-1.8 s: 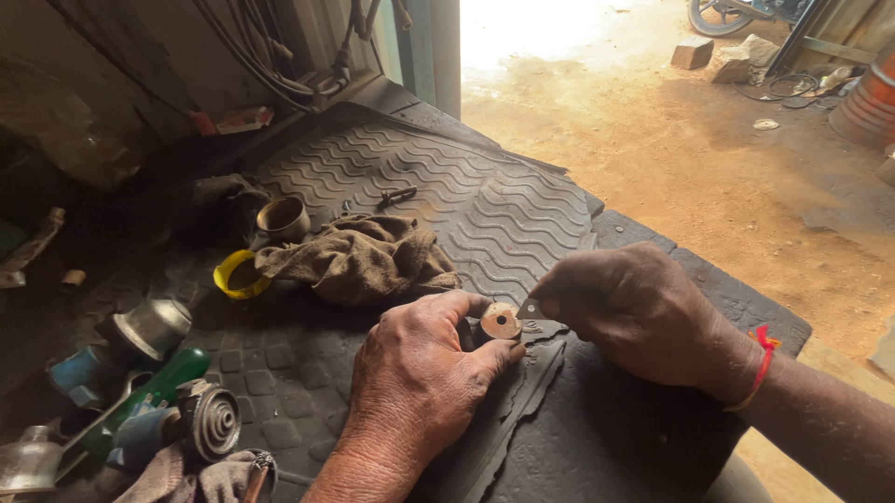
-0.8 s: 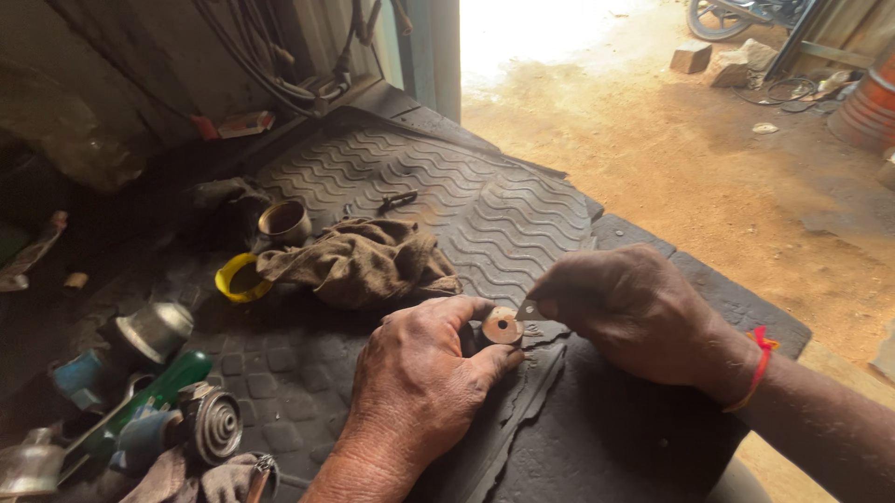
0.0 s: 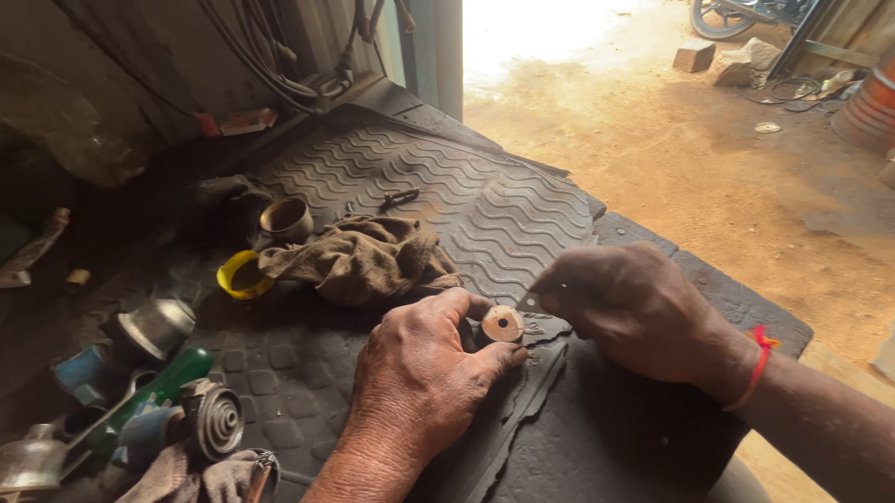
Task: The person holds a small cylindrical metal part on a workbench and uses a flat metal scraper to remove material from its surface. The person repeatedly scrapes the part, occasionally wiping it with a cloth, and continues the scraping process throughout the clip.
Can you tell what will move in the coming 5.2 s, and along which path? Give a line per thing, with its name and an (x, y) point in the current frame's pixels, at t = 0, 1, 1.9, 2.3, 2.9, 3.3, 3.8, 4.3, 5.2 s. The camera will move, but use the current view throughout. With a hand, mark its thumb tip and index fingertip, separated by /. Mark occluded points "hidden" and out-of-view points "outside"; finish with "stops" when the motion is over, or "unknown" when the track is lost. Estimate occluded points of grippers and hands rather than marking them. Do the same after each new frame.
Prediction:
flat metal scraper blade: (530, 303) (521, 309) (524, 315) (530, 315) (523, 309) (520, 319) (517, 306) (513, 301) (507, 303)
right hand: (546, 304)/(533, 298) (537, 317)/(528, 307) (539, 322)/(530, 312) (541, 322)/(531, 314) (536, 320)/(530, 316) (535, 317)/(527, 308) (528, 312)/(525, 304) (526, 310)/(522, 300) (521, 308)/(517, 302)

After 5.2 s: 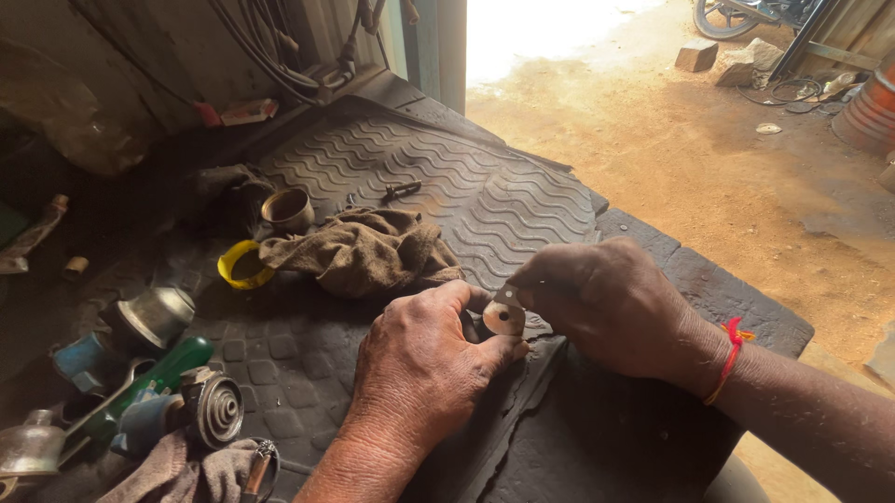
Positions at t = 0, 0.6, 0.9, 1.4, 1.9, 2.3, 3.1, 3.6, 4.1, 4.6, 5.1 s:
flat metal scraper blade: (508, 296) (503, 299) (512, 310) (522, 317) (521, 307) (516, 313) (520, 301) (515, 317) (515, 309) (520, 302) (517, 321)
left hand: (533, 321)/(492, 315) (533, 316)/(488, 306) (530, 327)/(487, 317) (527, 317)/(492, 309) (520, 321)/(491, 306) (530, 324)/(488, 313) (523, 327)/(492, 314) (523, 329)/(489, 315) (524, 332)/(493, 295) (524, 326)/(494, 313) (523, 324)/(490, 310)
right hand: (522, 302)/(518, 295) (517, 307)/(507, 305) (529, 307)/(519, 300) (536, 314)/(529, 307) (532, 316)/(527, 307) (529, 318)/(522, 306) (533, 310)/(531, 305) (530, 313)/(525, 303) (532, 311)/(522, 300) (537, 310)/(532, 301) (533, 317)/(528, 313)

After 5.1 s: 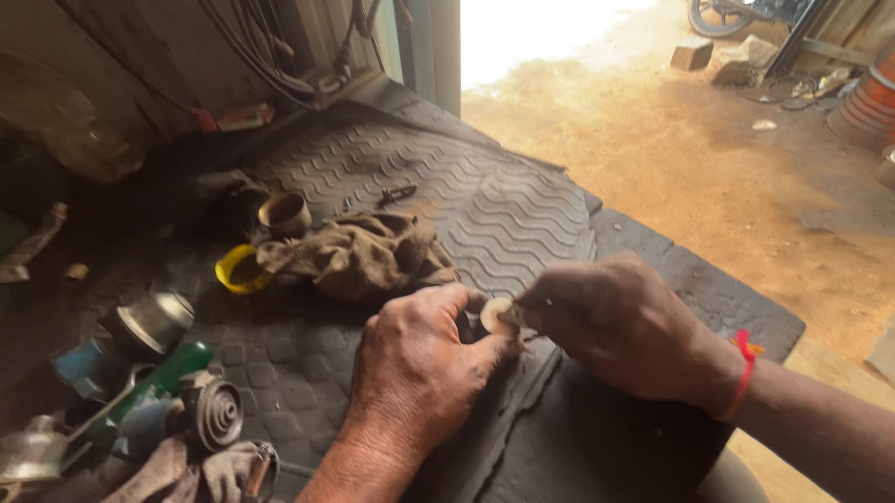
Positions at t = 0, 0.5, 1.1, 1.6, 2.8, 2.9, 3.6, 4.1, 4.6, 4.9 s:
flat metal scraper blade: (512, 316) (515, 315) (511, 311) (510, 303) (519, 291) (516, 297) (515, 310) (511, 305) (509, 303) (507, 297)
left hand: (518, 319)/(485, 305) (527, 322)/(491, 305) (517, 320)/(486, 306) (515, 316)/(486, 304) (523, 338)/(495, 298) (525, 333)/(495, 305) (519, 325)/(493, 306) (515, 327)/(493, 310) (519, 326)/(484, 315) (514, 334)/(489, 301)
right hand: (528, 312)/(523, 308) (527, 316)/(522, 305) (525, 306)/(519, 299) (521, 309)/(515, 301) (536, 289)/(535, 284) (534, 299)/(532, 294) (529, 312)/(529, 308) (529, 314)/(526, 315) (527, 308)/(526, 307) (520, 300)/(522, 299)

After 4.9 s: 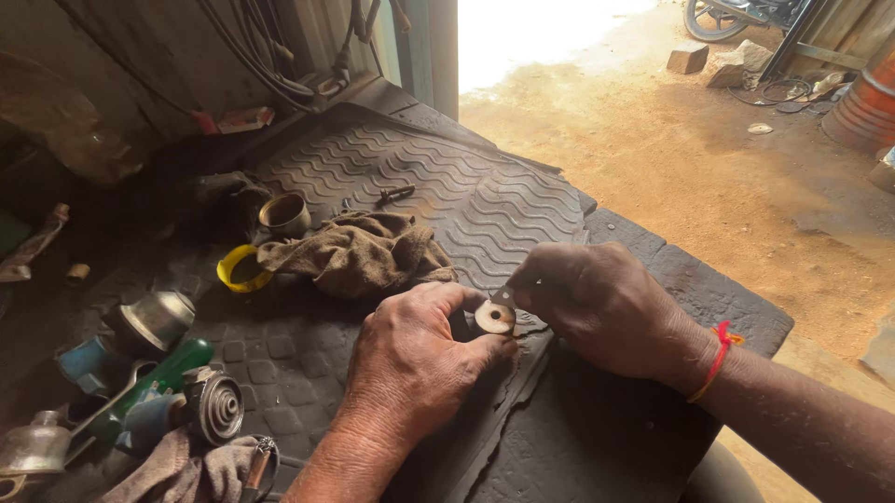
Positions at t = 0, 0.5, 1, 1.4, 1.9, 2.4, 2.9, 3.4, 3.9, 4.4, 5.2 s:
flat metal scraper blade: (503, 298) (504, 297) (504, 301) (509, 303) (541, 270) (515, 302) (519, 309) (520, 310) (512, 307) (517, 314) (519, 292)
right hand: (517, 301)/(519, 300) (522, 299)/(527, 301) (526, 309)/(521, 306) (518, 308)/(519, 317) (552, 263)/(550, 277) (524, 300)/(529, 298) (520, 305)/(534, 308) (526, 311)/(543, 313) (523, 307)/(546, 310) (520, 308)/(549, 310) (537, 295)/(520, 284)

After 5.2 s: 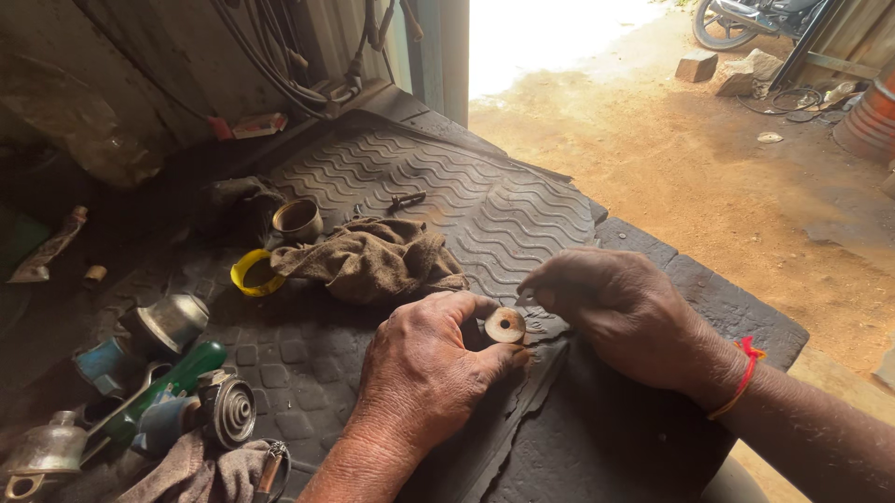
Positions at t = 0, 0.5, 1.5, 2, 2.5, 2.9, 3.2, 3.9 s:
small cylindrical metal part with center hole: (503, 327) (504, 329) (503, 330) (502, 328) (503, 328) (504, 329) (466, 283) (504, 333)
flat metal scraper blade: (527, 298) (517, 317) (516, 320) (512, 307) (523, 286) (515, 302) (530, 267) (519, 281)
left hand: (519, 345)/(496, 306) (521, 341)/(503, 314) (522, 332)/(497, 317) (521, 336)/(500, 314) (518, 337)/(480, 315) (529, 341)/(489, 319) (477, 297)/(473, 286) (519, 365)/(501, 297)
right hand: (546, 301)/(529, 290) (531, 314)/(520, 305) (528, 324)/(518, 318) (528, 313)/(515, 311) (537, 293)/(522, 280) (531, 303)/(516, 297) (539, 274)/(534, 263) (538, 290)/(528, 278)

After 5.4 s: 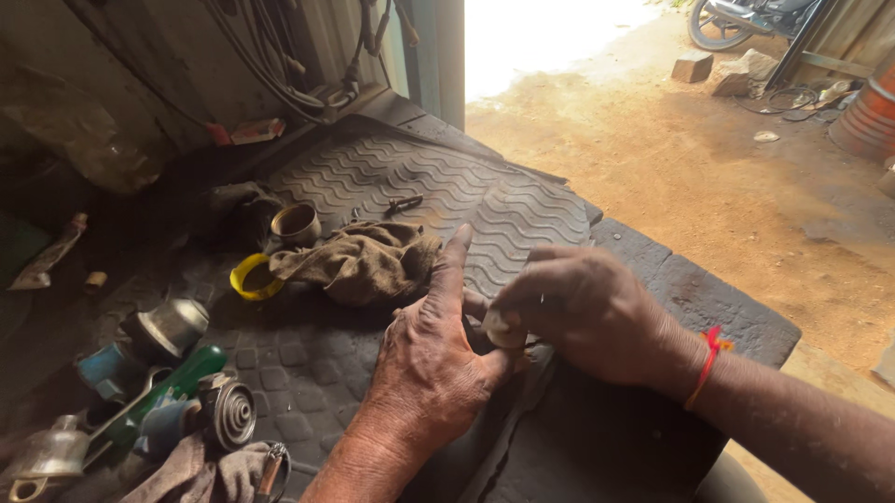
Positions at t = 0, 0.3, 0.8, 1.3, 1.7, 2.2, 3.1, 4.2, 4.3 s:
flat metal scraper blade: (496, 319) (502, 312) (499, 336) (524, 286) (515, 299) (510, 323) (508, 313) (505, 306) (503, 318)
left hand: (523, 352)/(456, 216) (523, 331)/(453, 223) (513, 349)/(454, 218) (511, 368)/(465, 229) (507, 339)/(459, 221) (515, 331)/(460, 228) (507, 346)/(478, 323) (508, 355)/(479, 320) (511, 354)/(479, 325)
right hand: (512, 320)/(502, 313) (517, 314)/(506, 314) (518, 321)/(504, 326) (540, 282)/(531, 278) (531, 300)/(530, 295) (524, 314)/(524, 313) (520, 317)/(517, 309) (525, 311)/(508, 300) (521, 318)/(506, 308)

